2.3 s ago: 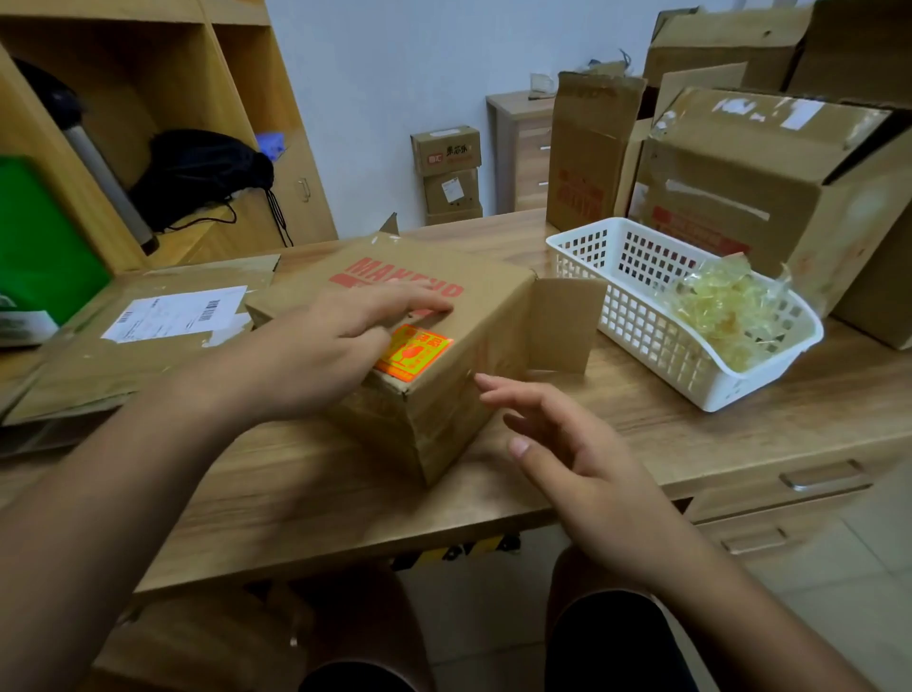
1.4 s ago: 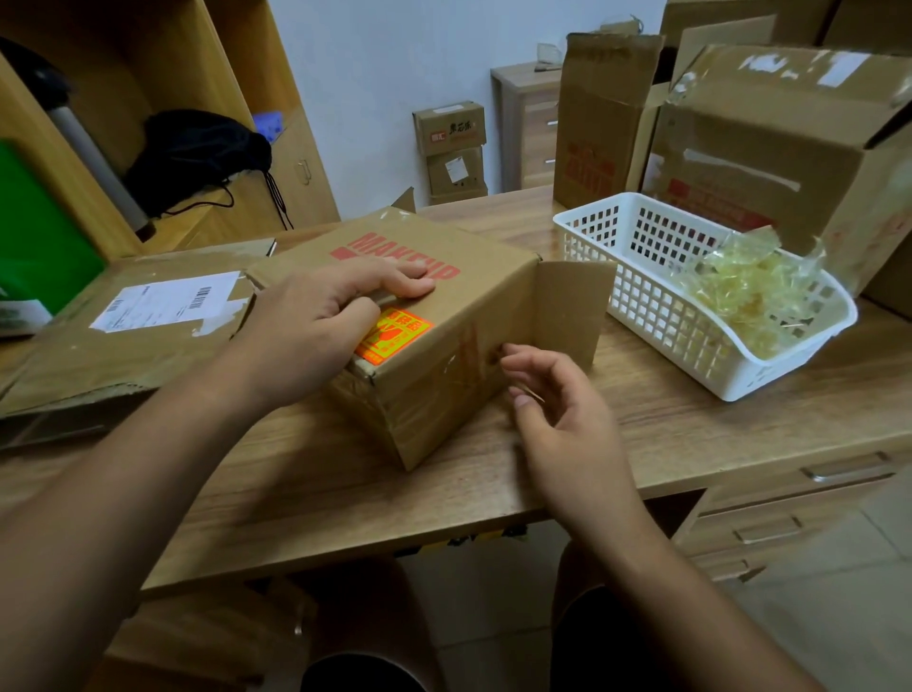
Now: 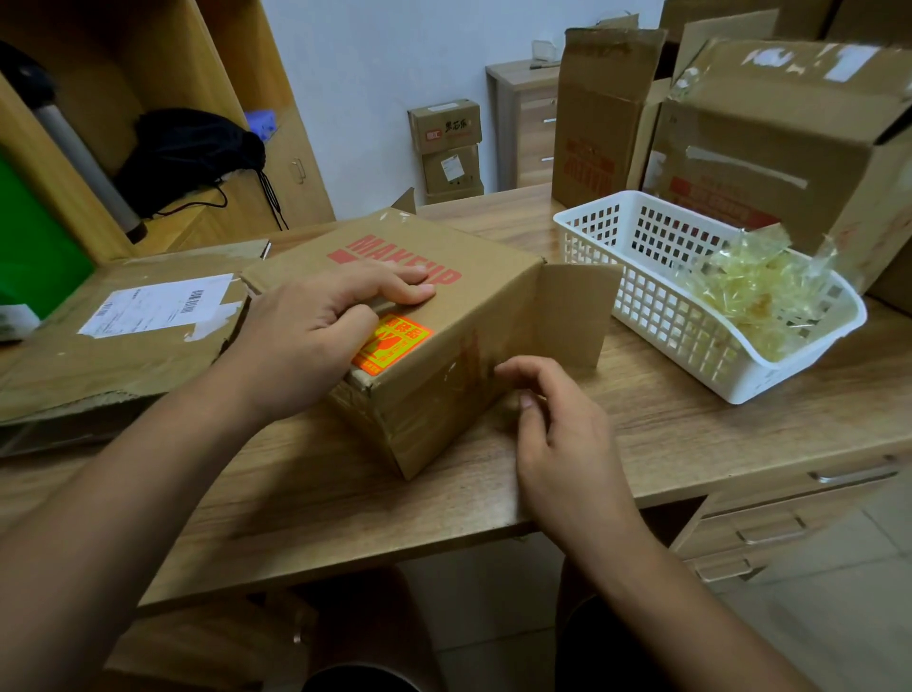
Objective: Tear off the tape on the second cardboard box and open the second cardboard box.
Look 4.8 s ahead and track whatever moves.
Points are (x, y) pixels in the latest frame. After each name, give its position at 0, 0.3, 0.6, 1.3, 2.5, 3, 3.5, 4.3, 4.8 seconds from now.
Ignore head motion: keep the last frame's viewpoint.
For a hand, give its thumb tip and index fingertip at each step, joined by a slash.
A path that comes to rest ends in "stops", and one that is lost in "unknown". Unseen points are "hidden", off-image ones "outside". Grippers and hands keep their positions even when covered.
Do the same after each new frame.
right hand: (526, 396)/(496, 367) (521, 394)/(514, 339) (498, 409)/(501, 346) (524, 392)/(510, 354) (539, 362)/(521, 348) (533, 360)/(507, 344) (532, 369)/(503, 353) (510, 373)/(504, 354) (502, 354)/(502, 342)

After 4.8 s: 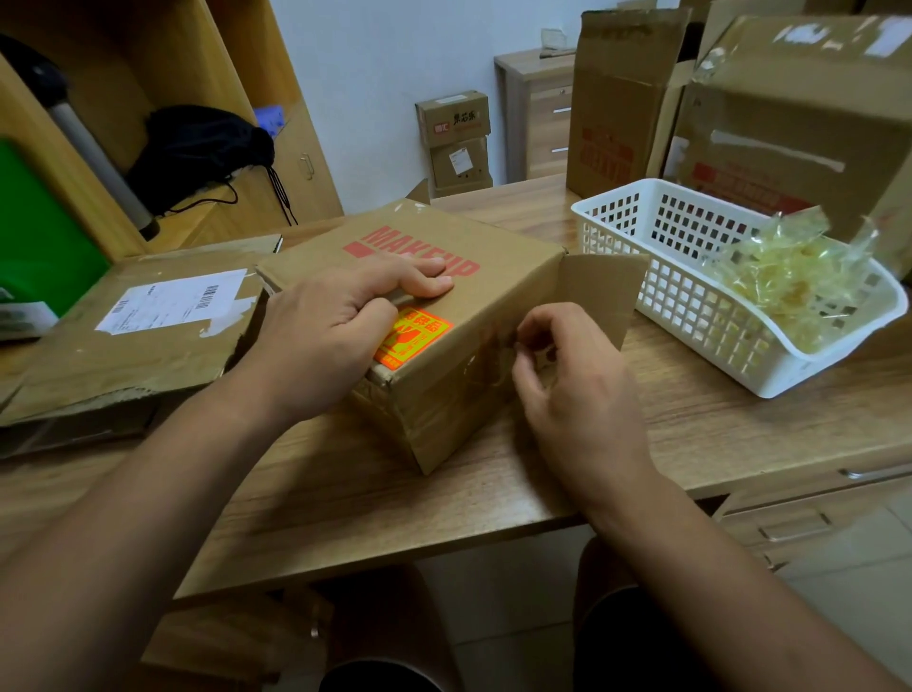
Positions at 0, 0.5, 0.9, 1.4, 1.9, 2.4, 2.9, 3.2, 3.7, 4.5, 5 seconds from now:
strip of clear tape: hidden hidden hidden hidden (485, 384) (496, 409) (470, 411) (456, 445) (475, 419) (504, 393) (525, 402)
left hand: (386, 293)/(448, 275) (386, 289)/(451, 269) (383, 291)/(450, 274) (383, 291)/(447, 276) (384, 289)/(449, 274) (386, 288)/(448, 270) (389, 284)/(449, 272) (396, 270)/(455, 264) (424, 260)/(462, 249) (497, 337)/(490, 236) (558, 321)/(499, 239)
right hand: (523, 348)/(523, 335) (527, 354)/(541, 337) (525, 346)/(533, 335) (505, 395)/(513, 377) (513, 377)/(508, 366) (522, 424)/(527, 423) (512, 408)/(522, 392) (496, 461)/(488, 433) (495, 432)/(479, 426) (519, 415)/(499, 391) (529, 444)/(509, 415)

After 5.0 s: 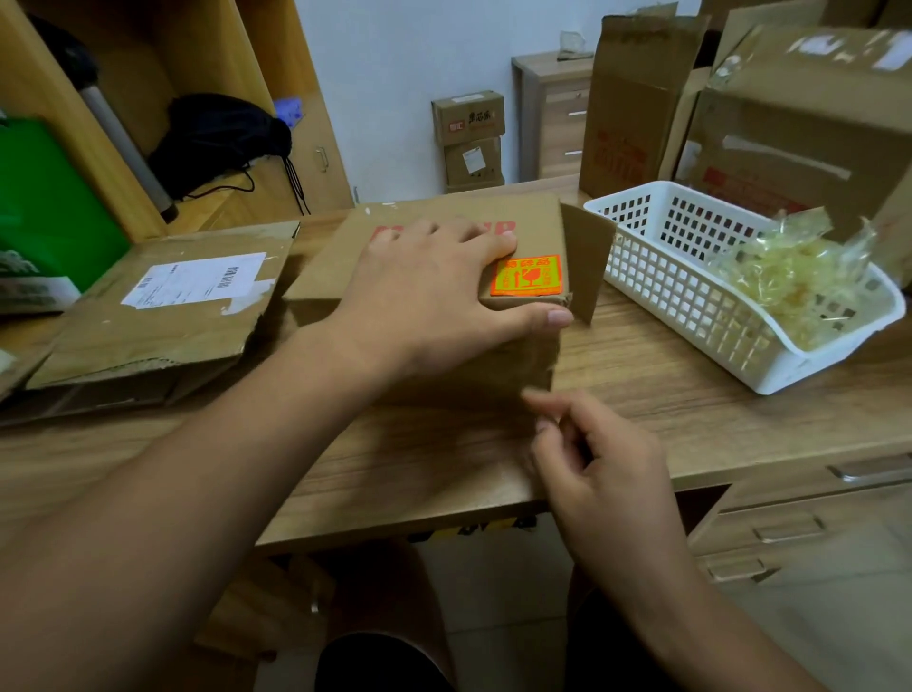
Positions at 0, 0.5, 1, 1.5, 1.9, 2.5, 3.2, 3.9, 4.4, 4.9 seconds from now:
cardboard MAKEUP box with orange sticker: (449, 295) (452, 297) (456, 298) (458, 296) (459, 296) (448, 294) (440, 289) (431, 288) (434, 285) (424, 287)
strip of clear tape: (533, 385) (558, 362) (537, 361) (454, 388) (472, 364) (419, 400) (434, 378) (493, 358) (438, 400) (454, 392)
left hand: (568, 306)/(514, 230) (500, 305)/(492, 238) (513, 300)/(497, 236) (526, 296)/(492, 239) (480, 300)/(482, 237) (490, 286)/(466, 239) (480, 283)/(467, 235) (477, 310)/(476, 233) (517, 296)/(483, 232) (463, 328)/(473, 232)
right hand: (535, 425)/(517, 396) (548, 371)/(570, 380) (552, 369)/(571, 384) (473, 423)/(491, 368) (482, 368)/(484, 336) (422, 452)/(424, 434) (468, 429)/(431, 398) (488, 376)/(516, 386) (455, 420)/(469, 417) (450, 408)/(466, 365)

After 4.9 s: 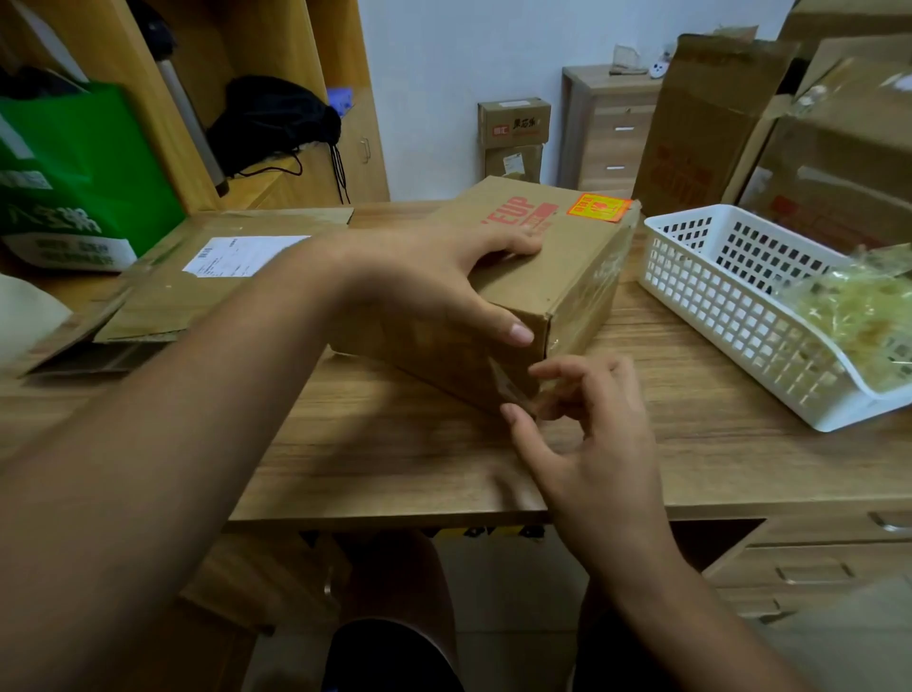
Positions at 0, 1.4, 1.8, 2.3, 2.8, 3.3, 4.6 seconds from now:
cardboard MAKEUP box with orange sticker: (492, 285) (481, 286) (493, 289) (506, 296) (500, 293) (501, 297) (518, 295)
strip of clear tape: (513, 392) (439, 440) (667, 319) (773, 335) outside (901, 289) outside
left hand: (532, 330)/(543, 237) (557, 329)/(545, 238) (547, 330)/(544, 241) (505, 361)/(542, 251) (502, 334)/(529, 250) (500, 336)/(518, 252) (536, 337)/(543, 261)
right hand: (508, 408)/(529, 367) (421, 487)/(445, 462) (654, 343)/(692, 320) (741, 340)/(733, 327) outside outside/(895, 274) outside

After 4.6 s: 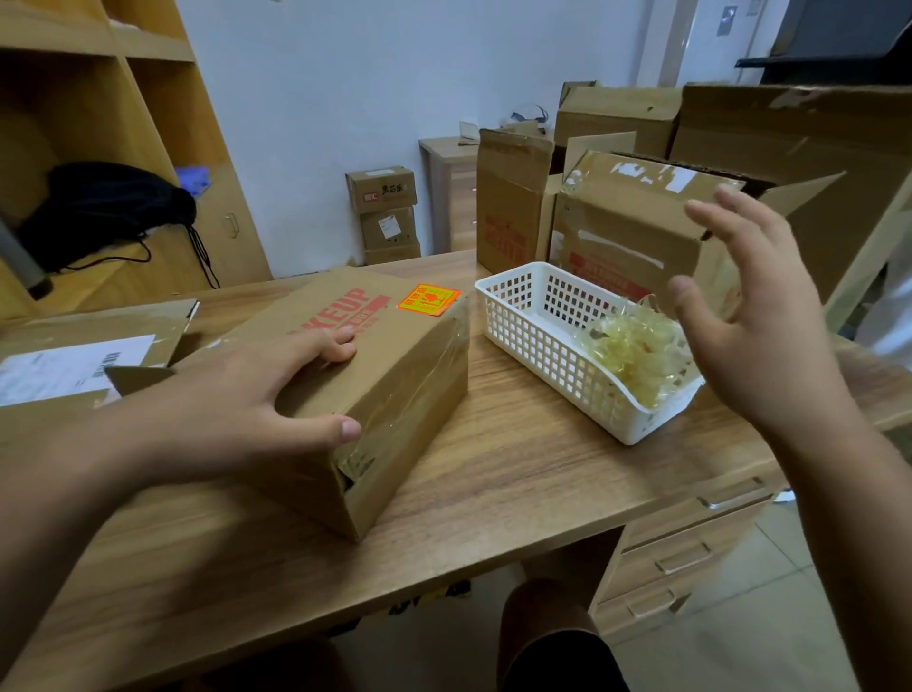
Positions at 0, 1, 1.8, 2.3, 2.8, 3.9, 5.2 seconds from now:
cardboard MAKEUP box with orange sticker: (335, 385) (353, 383) (344, 386) (340, 382) stops
left hand: (349, 427)/(364, 345) (293, 387)/(322, 366) (326, 379)/(361, 340) (316, 375)/(355, 338) (314, 375)/(352, 340) (318, 376)/(355, 341) (318, 378)/(357, 346)
right hand: (674, 282)/(688, 205) (459, 449)/(453, 363) (456, 454)/(453, 424) (448, 460)/(439, 426) (427, 450)/(419, 427) (431, 445)/(421, 426) (457, 451)/(444, 420)

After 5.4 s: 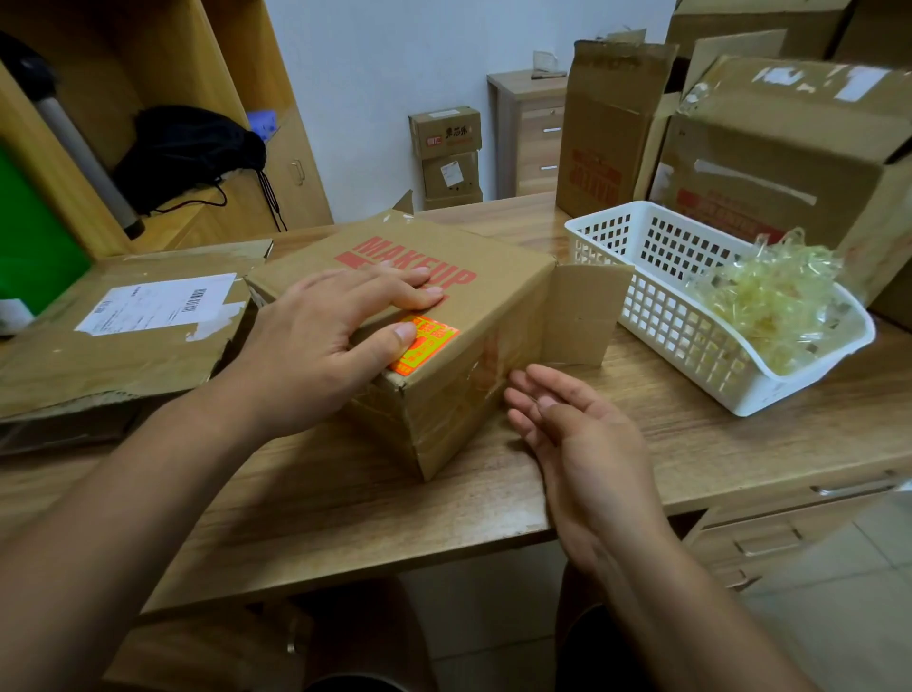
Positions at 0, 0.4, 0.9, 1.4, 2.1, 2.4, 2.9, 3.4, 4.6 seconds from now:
left hand: (405, 317)/(443, 286) (406, 318)/(443, 287) (406, 317)/(443, 286) (407, 317)/(444, 284) (405, 319)/(442, 285) (437, 364)/(450, 294) (435, 358)/(447, 297) (431, 355)/(447, 293) (425, 361)/(440, 302)
right hand: (535, 400)/(527, 366) (528, 395)/(507, 367) (537, 398)/(516, 372) (526, 406)/(511, 378) (517, 399)/(500, 375) (529, 425)/(506, 391) (511, 421)/(497, 390) (504, 414)/(493, 385) (502, 426)/(490, 398)

